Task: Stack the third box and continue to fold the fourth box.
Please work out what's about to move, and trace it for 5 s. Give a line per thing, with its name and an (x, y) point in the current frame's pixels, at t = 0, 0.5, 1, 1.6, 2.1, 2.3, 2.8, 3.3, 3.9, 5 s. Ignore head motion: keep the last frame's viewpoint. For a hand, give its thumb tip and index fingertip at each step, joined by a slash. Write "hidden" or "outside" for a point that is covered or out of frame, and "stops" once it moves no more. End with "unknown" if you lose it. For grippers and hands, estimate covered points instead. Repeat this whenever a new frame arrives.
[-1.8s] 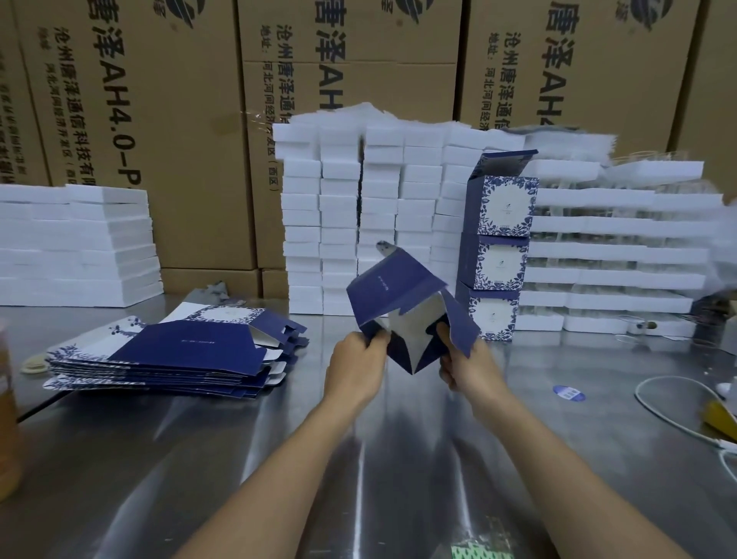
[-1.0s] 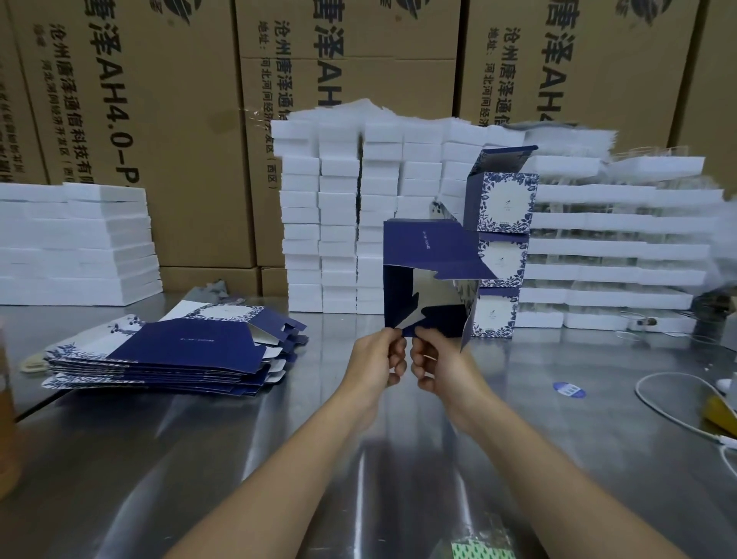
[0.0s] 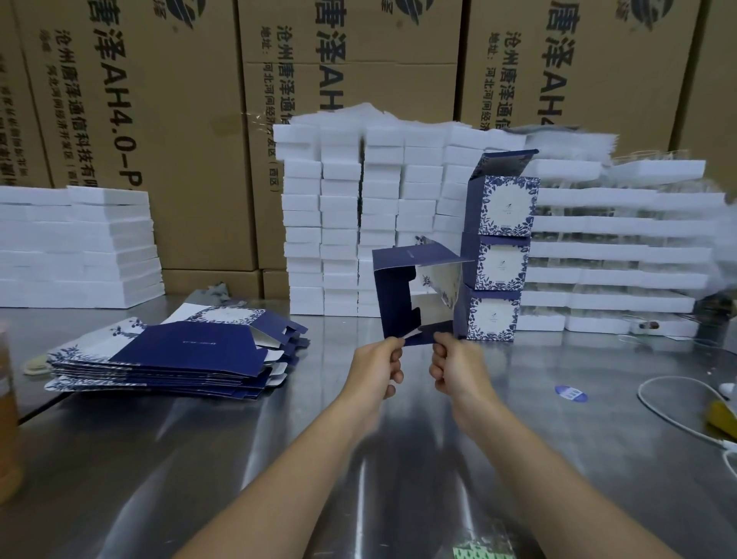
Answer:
navy blue floral cardboard box: (418, 290) (407, 309) (412, 349) (411, 357) (359, 298) (374, 294) (390, 295) (398, 286) (404, 280) (404, 283)
left hand: (401, 344)/(395, 360) (392, 327)/(352, 285) (381, 322)/(387, 305) (385, 333)/(389, 322) (339, 328)/(343, 326) (356, 326)/(363, 328) (372, 318)/(377, 329) (376, 323)/(373, 327) (384, 322)/(388, 345) (387, 328)/(391, 354)
right hand: (434, 343)/(445, 353) (460, 344)/(467, 353) (435, 334)/(455, 334) (423, 327)/(430, 318) (365, 370)/(387, 402) (400, 344)/(392, 367) (419, 336)/(408, 348) (423, 339)/(417, 351) (414, 339)/(413, 352) (404, 335)/(402, 354)

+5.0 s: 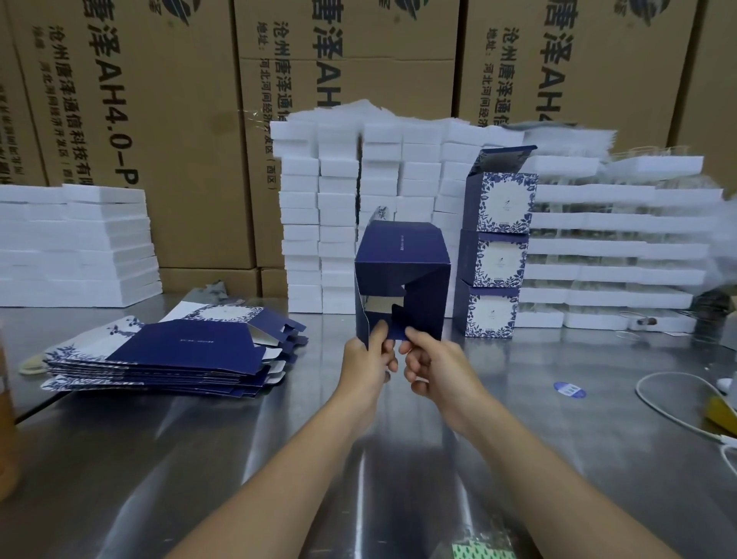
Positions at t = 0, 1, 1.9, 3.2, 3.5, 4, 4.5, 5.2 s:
navy blue floral cardboard box: (402, 280) (418, 290) (399, 305) (410, 296) (413, 288) (415, 286) stops
left hand: (385, 325)/(389, 352) (369, 370)/(374, 322) (364, 367)/(370, 311) (400, 327)/(376, 304) (402, 327)/(375, 313) (408, 338)/(408, 359) (407, 336)/(399, 356) (408, 338)/(408, 360)
right hand: (402, 332)/(400, 351) (463, 329)/(458, 348) (442, 370)/(431, 302) (411, 326)/(401, 349) (416, 333)/(409, 350) (412, 328)/(404, 351) (412, 344)/(411, 355) (417, 341)/(413, 355)

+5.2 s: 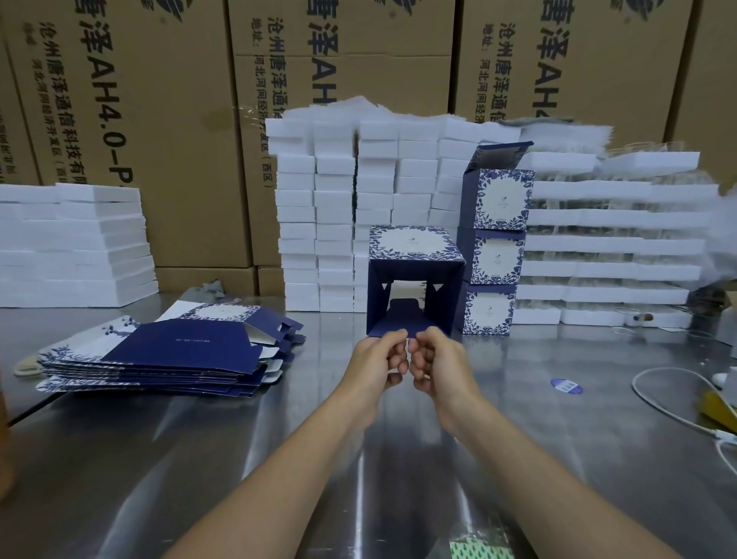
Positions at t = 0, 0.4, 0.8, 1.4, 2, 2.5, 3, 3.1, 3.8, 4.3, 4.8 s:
navy blue floral cardboard box: (413, 281) (412, 281) (410, 283) (414, 287) (398, 293) (403, 331) (401, 336) (400, 340) (401, 346) (396, 342) (395, 344)
left hand: (405, 336)/(405, 358) (401, 334)/(393, 355) (395, 336)/(393, 355) (383, 344)/(386, 356) (392, 322)/(360, 310) (378, 324)/(388, 336) (374, 335)/(375, 323) (378, 336)/(376, 324) (387, 335)/(375, 333) (372, 327)/(367, 324) (381, 331)/(361, 313)
right hand: (414, 339)/(410, 353) (418, 338)/(413, 353) (424, 338)/(417, 353) (433, 341)/(426, 355) (415, 345)/(420, 356) (433, 336)/(431, 322) (422, 339)/(430, 339) (419, 343)/(428, 343) (406, 344)/(419, 357) (420, 340)/(421, 364) (415, 336)/(420, 326)

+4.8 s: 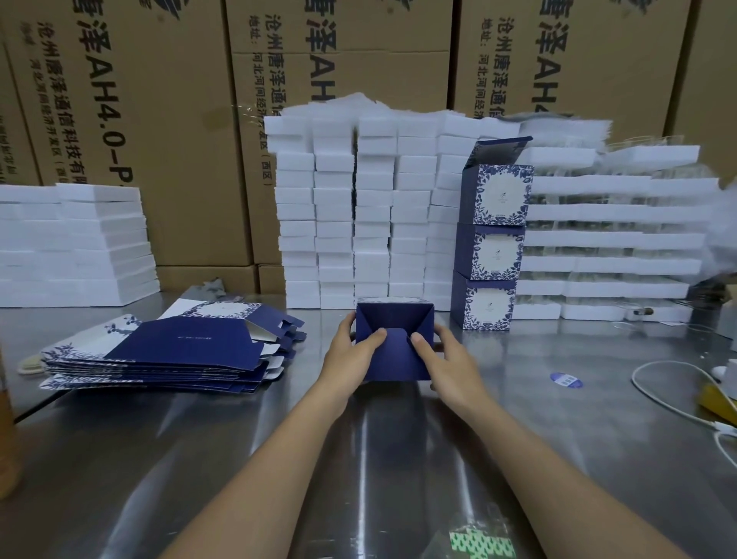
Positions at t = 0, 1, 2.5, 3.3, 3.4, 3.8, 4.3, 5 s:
navy blue floral cardboard box: (395, 340) (401, 321) (429, 327) (449, 326) (447, 319) (437, 320) (422, 319) (404, 270)
left hand: (381, 327)/(361, 310) (344, 293)/(365, 299) (375, 312)/(382, 335) (388, 316)/(397, 332) (393, 316)/(402, 328) (405, 318)/(397, 307) (367, 326)/(378, 312) (372, 304)/(373, 309)
right hand: (414, 332)/(420, 321) (441, 301)/(419, 320) (410, 342)/(405, 332) (432, 313)/(424, 315) (432, 307)/(430, 290) (421, 321)/(418, 292) (403, 343)/(404, 310) (402, 311)/(383, 345)

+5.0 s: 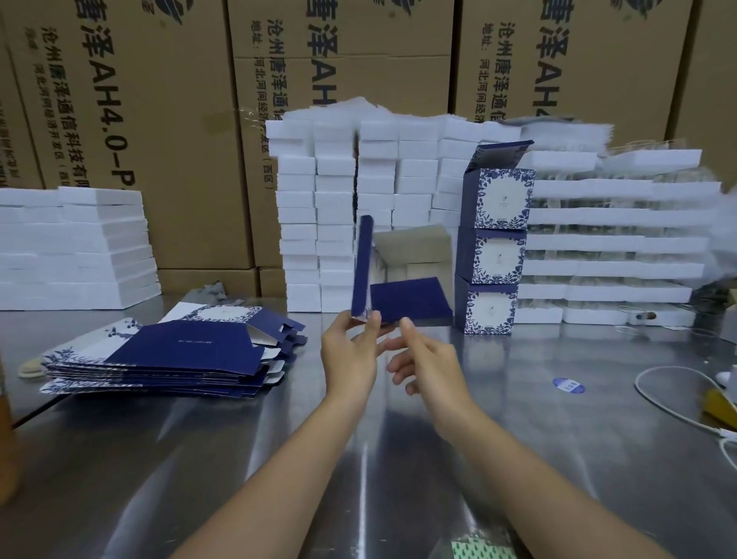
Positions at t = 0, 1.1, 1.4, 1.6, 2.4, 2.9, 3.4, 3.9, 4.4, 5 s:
navy blue floral cardboard box: (405, 274) (428, 296) (435, 293) (416, 291) (392, 291) (392, 291) (382, 295) (374, 328) (404, 334) (437, 297)
left hand: (373, 308)/(374, 314) (402, 332)/(408, 360) (402, 342)/(411, 347) (388, 333)/(407, 359) (393, 330)/(410, 359) (382, 327)/(410, 348) (359, 321)/(387, 326) (382, 347)/(365, 343) (388, 315)/(397, 337) (421, 337)/(419, 341)
right hand: (404, 316)/(384, 350) (396, 343)/(397, 357) (399, 342)/(406, 359) (401, 344)/(409, 362) (410, 340)/(409, 359) (410, 342)/(407, 363) (408, 348)/(406, 363) (431, 303)/(429, 282) (408, 328)/(425, 312) (432, 329)/(424, 344)

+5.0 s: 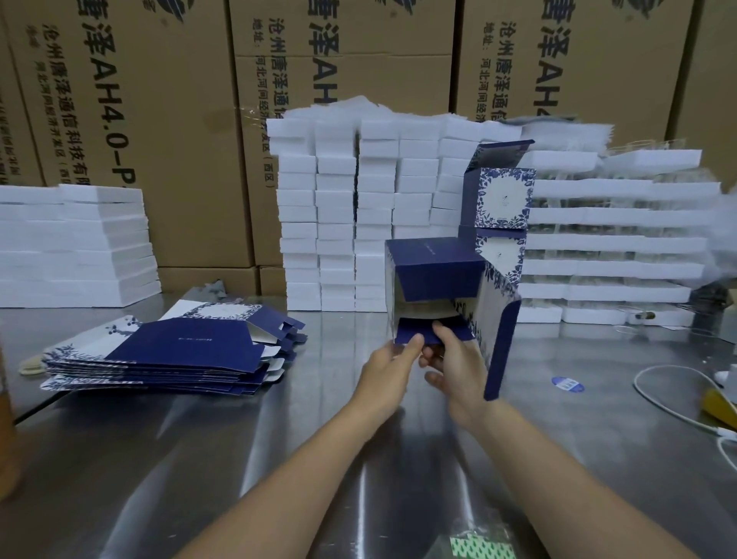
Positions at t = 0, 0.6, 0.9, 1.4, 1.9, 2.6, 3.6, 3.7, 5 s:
navy blue floral cardboard box: (436, 295) (425, 289) (417, 284) (390, 290) (374, 300) (398, 290) (396, 289) (393, 292) (404, 346)
left hand: (421, 335)/(419, 339) (396, 338)/(423, 355) (395, 334)/(418, 370) (391, 332)/(417, 363) (401, 326)/(435, 366) (379, 334)/(409, 336) (319, 275)/(361, 272) (340, 274)/(378, 275) (402, 327)/(404, 322)
right hand: (432, 327)/(424, 343) (402, 340)/(405, 355) (397, 342)/(404, 361) (406, 341)/(414, 359) (413, 336)/(416, 361) (416, 329)/(419, 349) (414, 315)/(421, 299) (424, 308)/(430, 300) (417, 327)/(412, 321)

